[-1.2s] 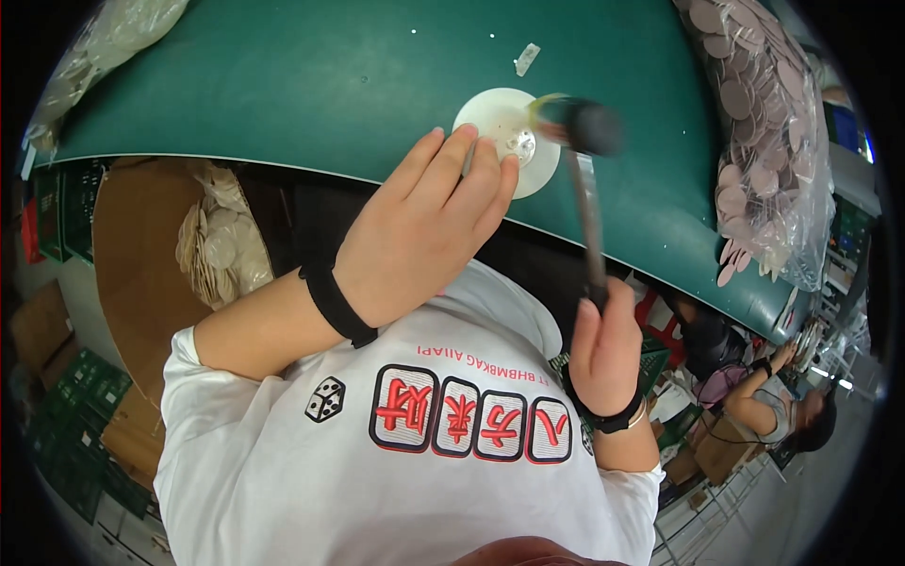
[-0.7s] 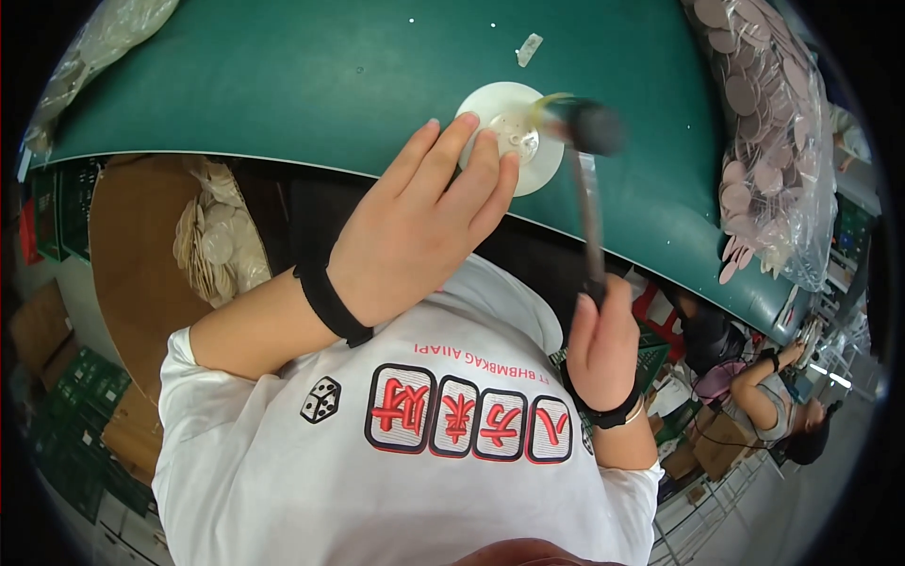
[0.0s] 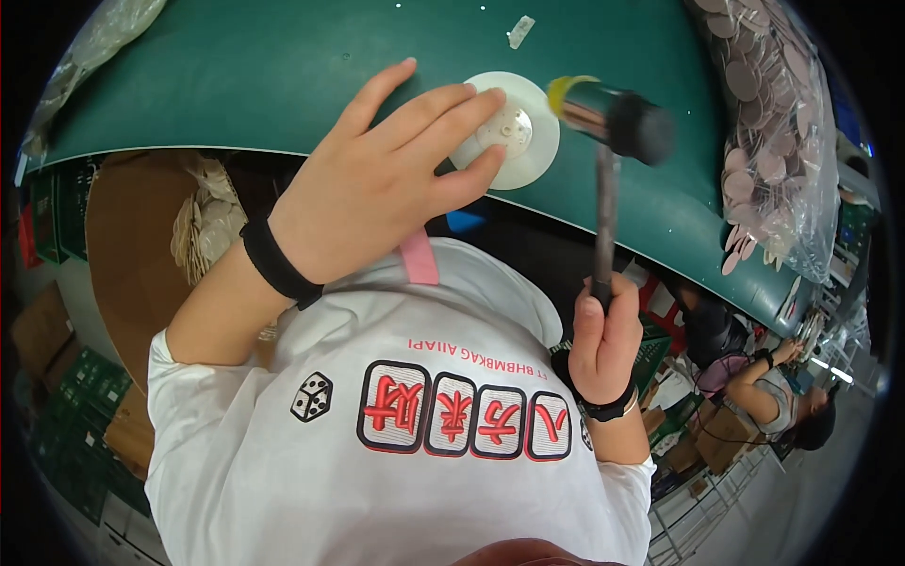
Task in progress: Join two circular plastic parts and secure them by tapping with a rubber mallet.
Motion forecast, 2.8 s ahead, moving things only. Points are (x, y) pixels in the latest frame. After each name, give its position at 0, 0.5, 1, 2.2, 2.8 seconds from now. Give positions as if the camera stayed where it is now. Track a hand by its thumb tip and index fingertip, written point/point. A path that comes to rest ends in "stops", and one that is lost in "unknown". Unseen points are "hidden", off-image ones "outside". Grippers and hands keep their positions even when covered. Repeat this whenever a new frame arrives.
rubber mallet with black and yellow head: (608, 170) (558, 165) (559, 167) (584, 171) (622, 170)
white circular plastic disc assembly: (502, 130) (498, 131) (495, 131) (509, 141) (496, 155)
left hand: (435, 183)/(491, 151) (430, 189)/(490, 156) (426, 197)/(487, 156) (443, 207)/(490, 179) (430, 216)/(468, 152)

